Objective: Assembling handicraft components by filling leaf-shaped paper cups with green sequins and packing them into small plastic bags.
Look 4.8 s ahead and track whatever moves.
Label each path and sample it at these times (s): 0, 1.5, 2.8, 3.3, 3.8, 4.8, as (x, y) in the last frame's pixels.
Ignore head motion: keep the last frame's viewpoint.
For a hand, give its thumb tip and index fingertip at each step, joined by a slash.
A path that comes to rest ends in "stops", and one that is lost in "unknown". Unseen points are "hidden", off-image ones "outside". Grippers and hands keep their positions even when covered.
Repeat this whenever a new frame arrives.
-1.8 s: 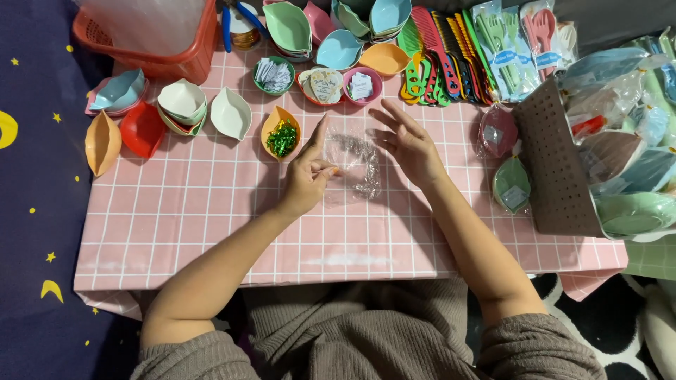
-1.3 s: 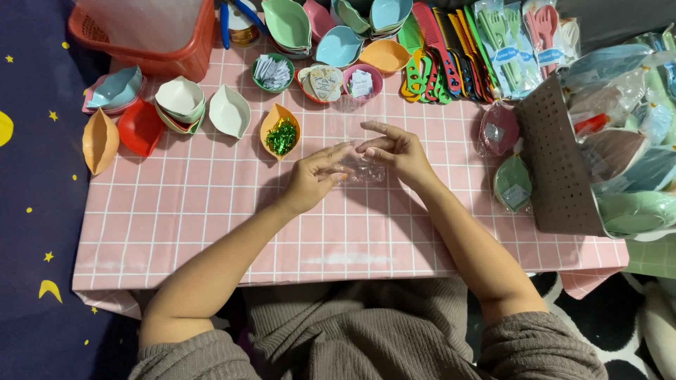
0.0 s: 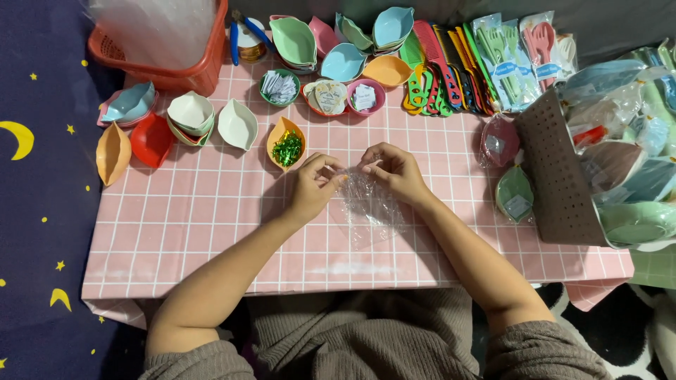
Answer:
clear plastic bag: (367, 204) (368, 205) (347, 215) (351, 218) (369, 216) (350, 214)
white leaf-shaped dish: (238, 125) (261, 94) (341, 166) (333, 149) (345, 165) (349, 159)
left hand: (346, 176)/(344, 168) (263, 136)/(270, 127) (328, 162)/(329, 145) (320, 156)/(314, 132) (334, 165)/(331, 141) (345, 176)/(341, 160)
right hand: (359, 167)/(359, 157) (363, 170)/(367, 178) (354, 189)/(353, 191) (355, 190)/(356, 190) (356, 174)/(365, 167) (361, 164)/(369, 156)

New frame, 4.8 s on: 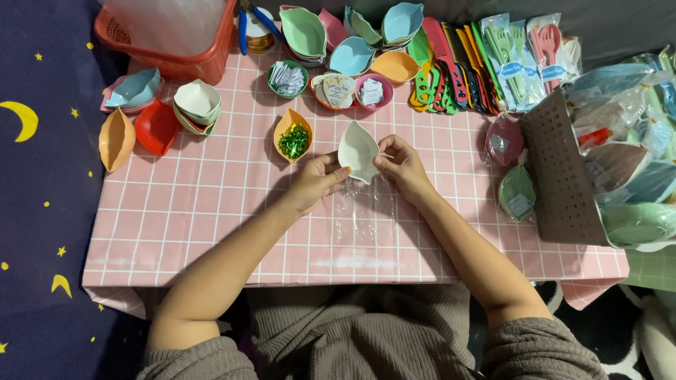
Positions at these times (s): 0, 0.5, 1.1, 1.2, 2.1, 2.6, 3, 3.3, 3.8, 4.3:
clear plastic bag: (357, 207) (278, 138) (259, 139) (262, 139) (268, 149) (269, 149) (267, 152) (270, 152) (273, 154) (273, 157)
white leaf-shaped dish: (358, 152) (263, 84) (249, 88) (253, 90) (267, 99) (268, 99) (267, 99) (270, 101) stops
small white paper label: hidden hidden hidden hidden hidden hidden hidden hidden (378, 81) (360, 63)
left hand: (353, 168)/(348, 153) (249, 99)/(255, 96) (230, 99)/(240, 101) (235, 101)/(244, 102) (249, 107)/(256, 105) (251, 107)/(255, 101) (252, 107)/(258, 101) (253, 109)/(258, 103) (256, 108)/(261, 102) (259, 114)/(265, 102)
right hand: (369, 157)/(377, 150) (365, 154)/(364, 154) (289, 167)/(292, 166) (297, 159)/(298, 160) (307, 111)/(309, 113) (303, 116)/(306, 115) (375, 84)/(371, 77) (374, 95)/(378, 84) (381, 89)/(382, 84) (364, 61)/(362, 54)

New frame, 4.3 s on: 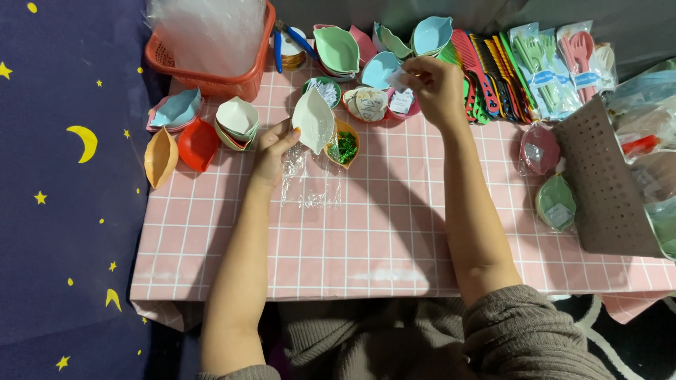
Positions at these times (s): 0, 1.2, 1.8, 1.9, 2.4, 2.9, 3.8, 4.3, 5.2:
clear plastic bag: (313, 172) (305, 169) (308, 171) (308, 171) (322, 181) (384, 213) (421, 199) (409, 199) (410, 194)
white leaf-shaped dish: (314, 120) (304, 117) (305, 118) (306, 118) (327, 125) (394, 166) (420, 180) (410, 202) (410, 197)
small white paper label: (398, 79) (305, 126) (305, 127) (305, 127) (327, 133) (392, 174) (419, 188) (405, 209) (408, 202)
left hand: (300, 131)/(304, 119) (293, 124)/(294, 113) (291, 126)/(292, 115) (292, 127)/(293, 116) (311, 137)/(316, 117) (384, 176)/(382, 156) (406, 165)/(403, 154) (401, 161)/(392, 160) (419, 169)/(420, 168)
right hand: (402, 77)/(401, 70) (332, 129)/(335, 132) (334, 124)/(335, 122) (333, 115)/(337, 119) (387, 100)/(382, 82) (444, 133)/(426, 129) (431, 148)/(420, 148) (412, 170)/(406, 170) (432, 155)/(440, 157)

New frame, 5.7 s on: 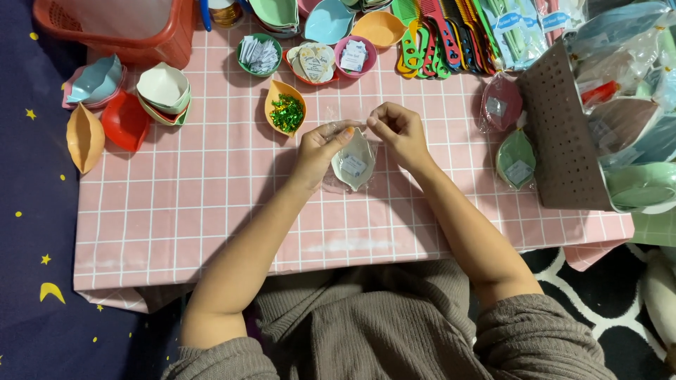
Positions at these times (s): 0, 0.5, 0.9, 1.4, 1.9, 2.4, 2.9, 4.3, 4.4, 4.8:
left hand: (359, 127)/(361, 120) (351, 127)/(351, 115) (355, 127)/(349, 120) (350, 127)/(348, 126) (350, 130)/(350, 129) (351, 128)/(348, 127) (350, 130)/(354, 127) (347, 127)/(347, 123) (348, 128)/(348, 124) (348, 126)/(343, 127)
right hand: (364, 118)/(368, 123) (364, 116)/(361, 112) (358, 120)/(356, 120) (359, 124)/(358, 124) (349, 132)/(348, 127) (356, 124)/(352, 127) (358, 123)/(351, 125) (365, 121)/(353, 124) (363, 121)/(349, 124) (356, 129)/(348, 124)

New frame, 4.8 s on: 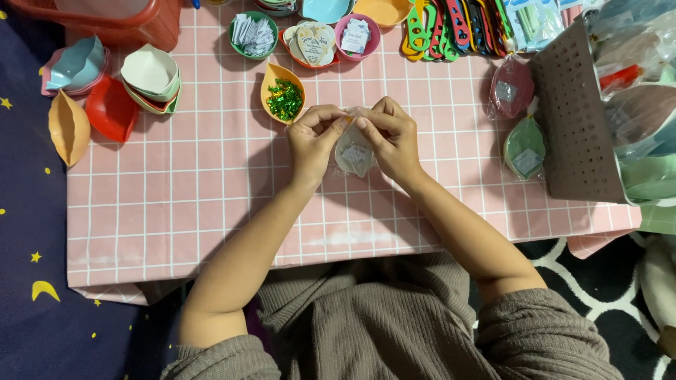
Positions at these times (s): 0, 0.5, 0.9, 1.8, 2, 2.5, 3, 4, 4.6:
clear plastic bag: (355, 148) (361, 160) (370, 174) (379, 166) (374, 157) (379, 161) (379, 158) (370, 150) (354, 151)
white leaf-shaped dish: (355, 151) (362, 161) (370, 173) (380, 164) (374, 154) (379, 158) (380, 157) (370, 149) (354, 150)
small white paper label: (355, 155) (359, 166) (367, 178) (381, 171) (375, 163) (380, 168) (384, 162) (375, 154) (360, 159)
left hand: (350, 114)/(344, 115) (361, 125)/(362, 117) (365, 146)/(367, 128) (365, 144)/(361, 137) (356, 129)/(352, 122) (362, 133)/(359, 123) (363, 136)/(360, 127) (355, 124)/(348, 115) (339, 119)/(327, 108)
right hand: (359, 118)/(351, 112) (357, 124)/(349, 117) (356, 144)/(350, 128) (377, 130)/(379, 74) (411, 117)/(392, 76) (394, 105)/(389, 82) (365, 114)/(375, 105) (359, 117)/(365, 85) (362, 129)/(352, 103)

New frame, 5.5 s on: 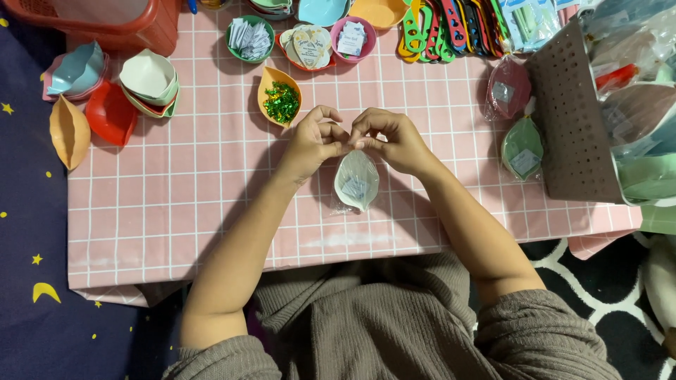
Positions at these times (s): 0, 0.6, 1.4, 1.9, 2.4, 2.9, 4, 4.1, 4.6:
clear plastic bag: (356, 180) (343, 162) (348, 159) (355, 161) hidden hidden (358, 160) (358, 162) (451, 121)
white leaf-shaped dish: (357, 180) (345, 163) (349, 160) (357, 162) hidden hidden (358, 160) (358, 162) (449, 122)
small white paper label: (355, 188) (341, 169) (343, 165) (353, 169) hidden hidden (355, 165) (355, 168) (440, 132)
left hand: (353, 147)/(341, 120) (349, 125)/(348, 119) (347, 127)/(348, 122) (353, 133)/(362, 125) (360, 130)/(363, 129) (360, 136)/(359, 140) (349, 121)/(349, 117) (347, 121)/(341, 117) (357, 131)/(351, 110)
right hand: (351, 146)/(350, 141) (353, 124)/(353, 127) (353, 120)/(355, 123) (361, 112)/(362, 113) (360, 115)/(361, 110) (362, 115)/(359, 113) (355, 116)/(356, 103) (353, 122)/(351, 114) (480, 87)/(484, 78)

